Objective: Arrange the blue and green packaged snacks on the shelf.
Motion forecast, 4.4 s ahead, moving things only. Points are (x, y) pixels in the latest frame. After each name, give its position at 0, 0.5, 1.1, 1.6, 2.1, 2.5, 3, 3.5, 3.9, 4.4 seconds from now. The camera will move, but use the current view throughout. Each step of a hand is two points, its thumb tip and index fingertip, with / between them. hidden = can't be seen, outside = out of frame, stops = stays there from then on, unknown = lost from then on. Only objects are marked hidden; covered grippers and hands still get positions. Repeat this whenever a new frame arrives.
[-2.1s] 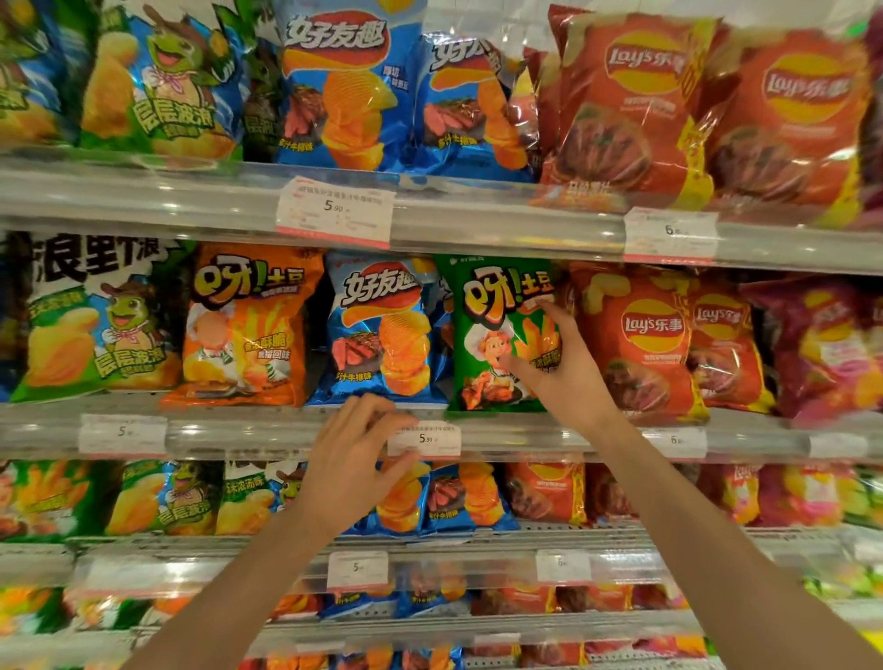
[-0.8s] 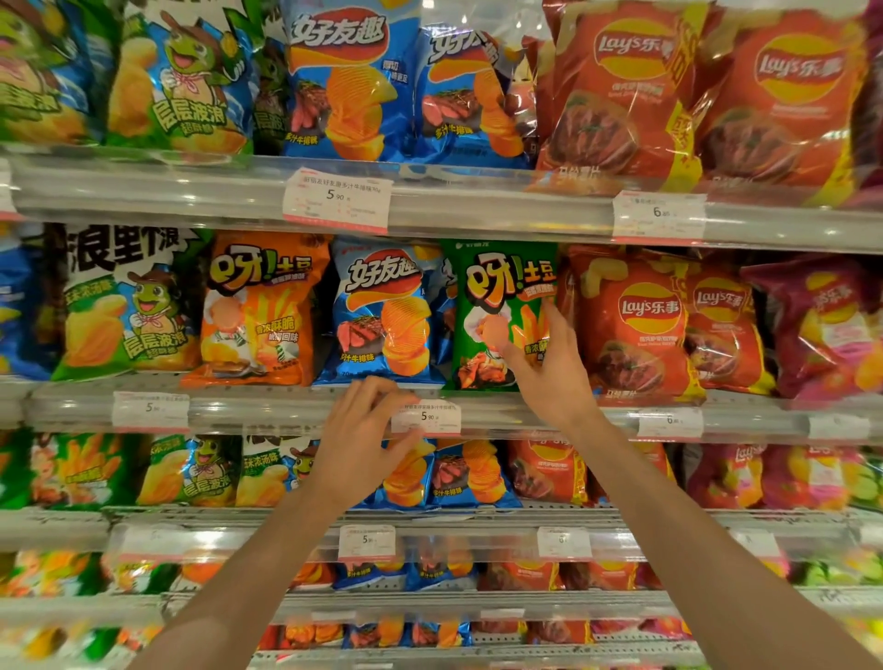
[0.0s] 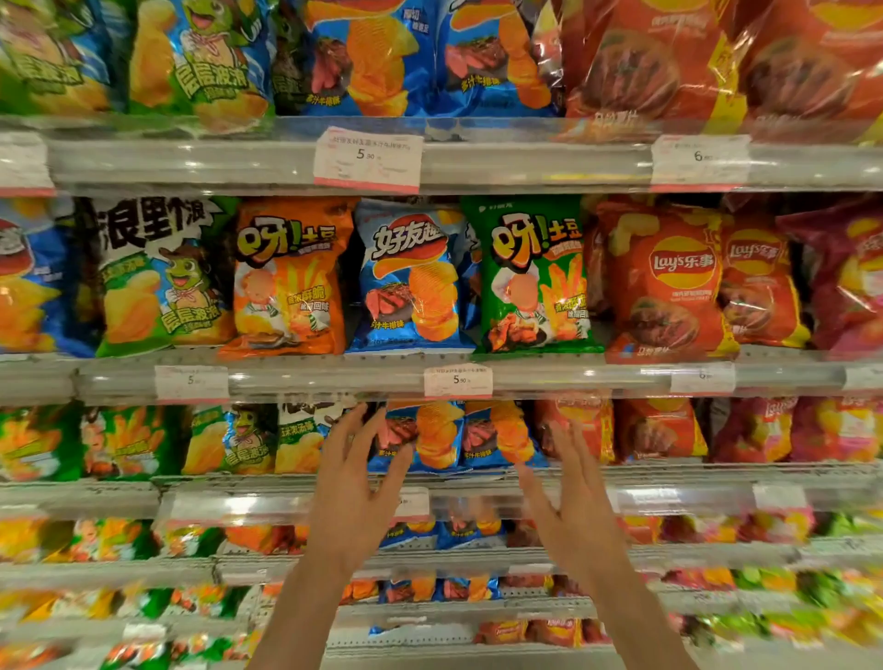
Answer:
green potato-stick bag with chef: (533, 276) (533, 276) (539, 277) (523, 295) (419, 352) (116, 407) outside outside outside outside
left hand: (405, 448)/(384, 405) (416, 368)/(401, 327) (521, 302)/(493, 253) (507, 333)/(474, 282) (388, 407)/(358, 343) (26, 485)/(8, 404) outside outside outside outside
right hand: (522, 470)/(556, 416) (559, 394)/(600, 359) (563, 290)/(588, 282) (560, 315)/(573, 301) (449, 389)/(475, 365) (95, 461)/(197, 406) outside outside outside outside/(45, 278)

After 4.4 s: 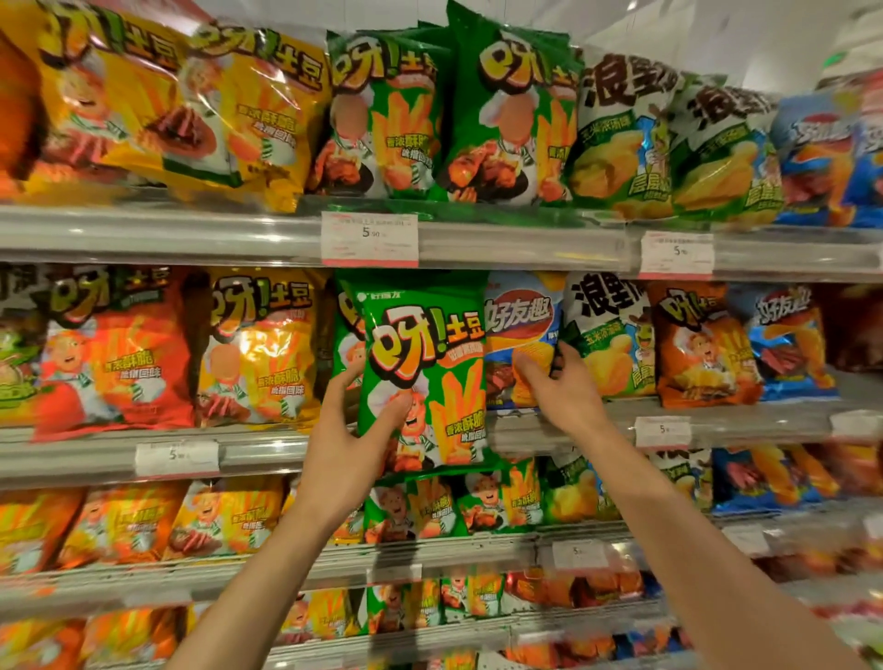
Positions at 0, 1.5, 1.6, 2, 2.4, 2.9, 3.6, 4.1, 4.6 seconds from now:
green potato-stick bag with chef: (425, 376) (510, 342) (514, 341) (501, 341) stops
blue steak-flavor chip bag: (521, 340) (642, 378) (639, 379) (622, 385) (589, 431) (682, 498) outside outside (855, 347)
left hand: (404, 397)/(366, 355) (510, 347)/(475, 317) (510, 352)/(470, 309) (507, 370)/(493, 331) (572, 445)/(547, 405) (682, 498)/(636, 458) outside outside/(882, 333) (858, 344)/(854, 322)
right hand: (517, 350)/(541, 341) (673, 372)/(678, 376) (669, 377)/(670, 381) (651, 385)/(652, 385) (614, 443)/(620, 461) (727, 518)/(719, 499) outside outside outside

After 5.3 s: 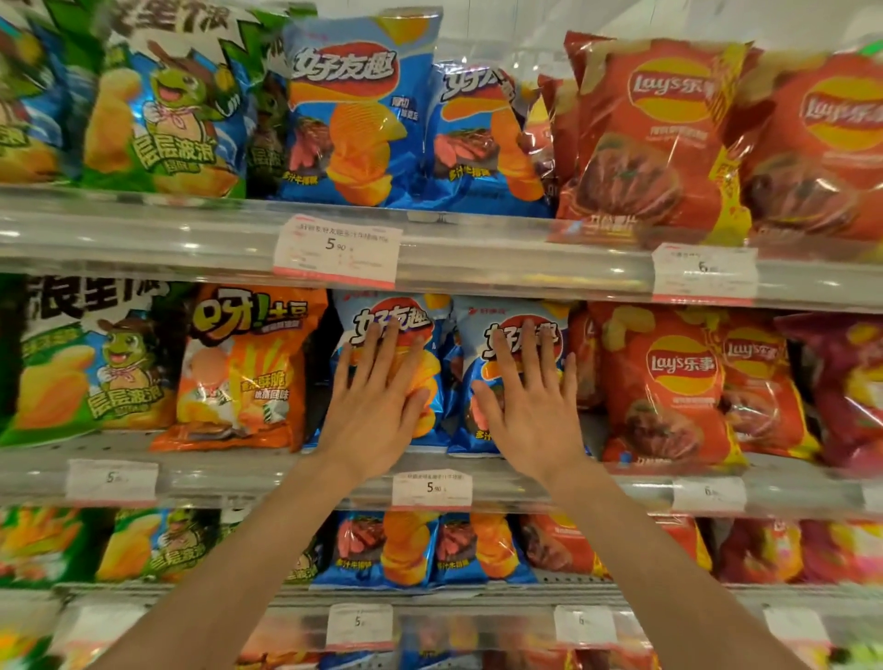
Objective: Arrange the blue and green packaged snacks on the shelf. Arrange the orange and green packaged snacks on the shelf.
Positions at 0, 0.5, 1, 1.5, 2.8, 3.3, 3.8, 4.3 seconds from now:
orange potato-stick bag with chef: (246, 367) (246, 367) (246, 367) (246, 367) (246, 367) (238, 356) (231, 383) (163, 429)
left hand: (423, 389)/(414, 339) (408, 396)/(395, 345) (413, 442)/(399, 400) (378, 579)/(358, 519) (140, 415)/(143, 362) (187, 408)/(180, 353) (169, 407)/(172, 360) (71, 474)/(74, 407)
right hand: (481, 383)/(501, 335) (494, 395)/(523, 344) (508, 453)/(533, 393) (503, 609)/(516, 540) (230, 415)/(290, 376) (242, 377)/(293, 355) (253, 410)/(288, 384) (167, 477)/(230, 435)

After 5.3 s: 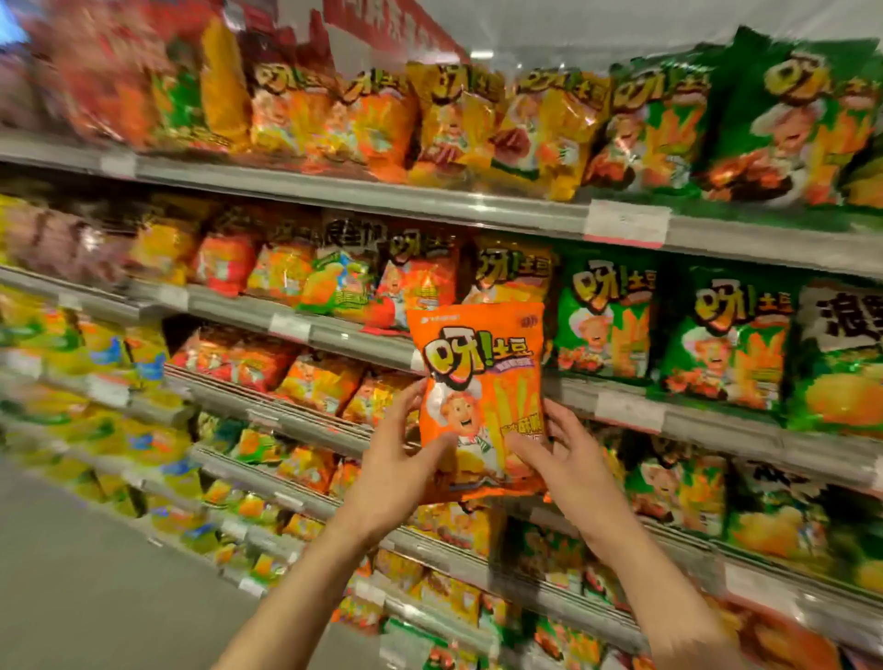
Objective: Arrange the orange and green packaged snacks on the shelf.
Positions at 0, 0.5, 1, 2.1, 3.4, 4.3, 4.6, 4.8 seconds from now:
orange potato-stick bag with chef: (481, 401) (376, 320) (370, 299) (302, 275) (235, 260) (336, 267) (347, 272) (333, 264)
green and white corn chip bag with frog: (345, 268) (345, 268) (345, 268) hidden (349, 264) (403, 300) stops
red tomato potato-stick bag with chef: (417, 279) (417, 279) hidden (367, 263) (258, 225) stops
left hand: (456, 430)/(429, 378) (352, 328)/(337, 298) (339, 300)/(338, 273) (283, 278)/(279, 257) (218, 262)/(210, 243) (315, 253)/(313, 243) (333, 266)/(329, 251) (317, 265)/(313, 245)
right hand: (506, 432)/(533, 394) (382, 341)/(417, 323) (376, 338)/(412, 316) (410, 291)/(455, 285) (336, 229)/(374, 243) (389, 284)/(442, 277) stops

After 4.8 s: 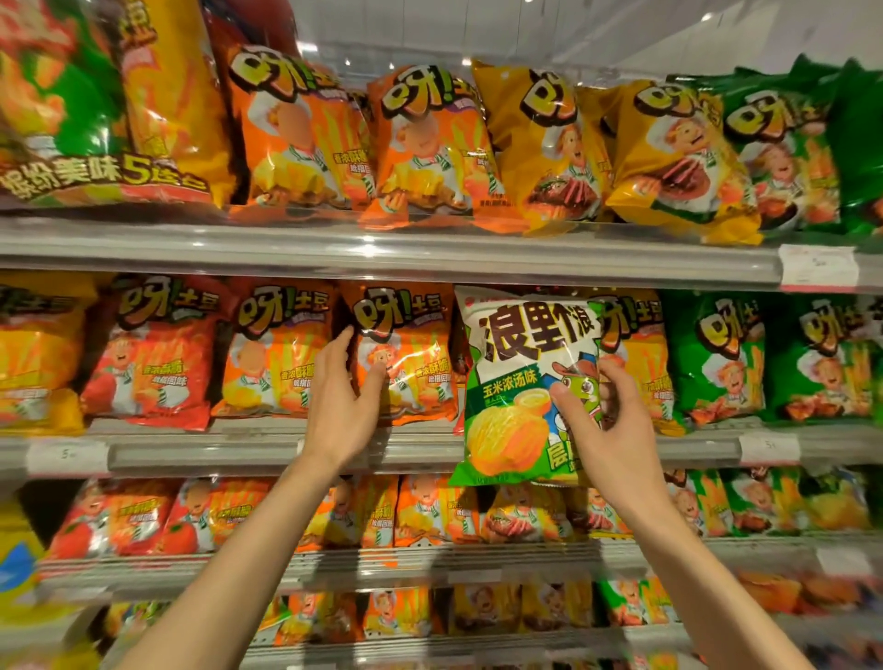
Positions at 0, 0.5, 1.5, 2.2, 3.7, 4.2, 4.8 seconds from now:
green and white corn chip bag with frog: (531, 387) (491, 434) outside outside outside outside outside
left hand: (380, 359)/(350, 327) (465, 427)/(444, 386) outside outside outside outside outside
right hand: (559, 387)/(596, 356) (509, 443)/(545, 410) outside outside outside outside outside

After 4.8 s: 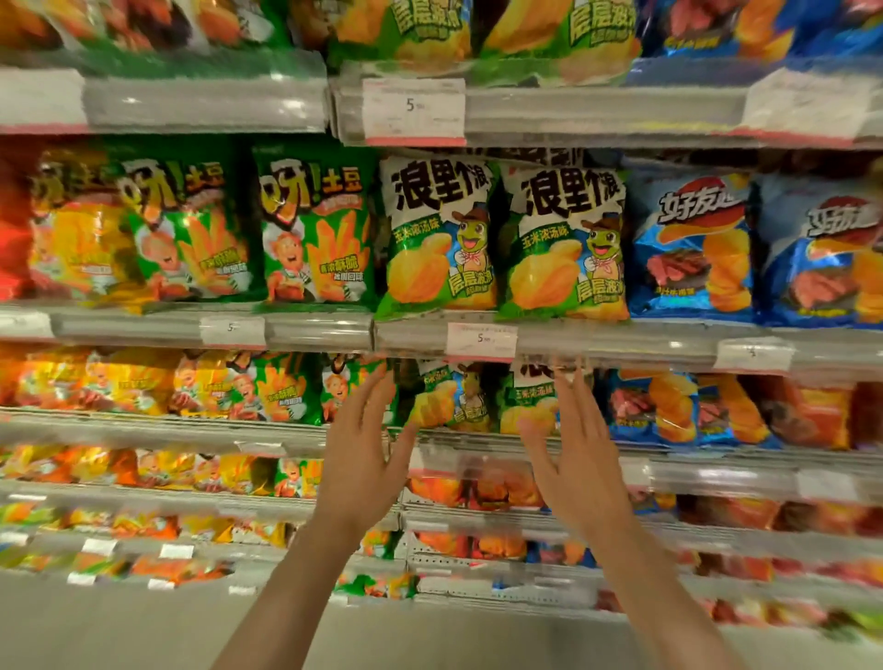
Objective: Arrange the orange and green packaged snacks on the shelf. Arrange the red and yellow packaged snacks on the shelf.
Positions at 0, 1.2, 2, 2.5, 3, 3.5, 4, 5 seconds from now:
red tomato potato-stick bag with chef: (11, 228) (11, 228) (11, 228) (10, 228) outside outside outside outside
left hand: (412, 422)/(393, 373) (22, 434)/(25, 395) outside outside outside outside outside outside
right hand: (528, 420)/(559, 370) (207, 436)/(264, 424) outside/(42, 312) outside/(16, 208) outside outside outside outside

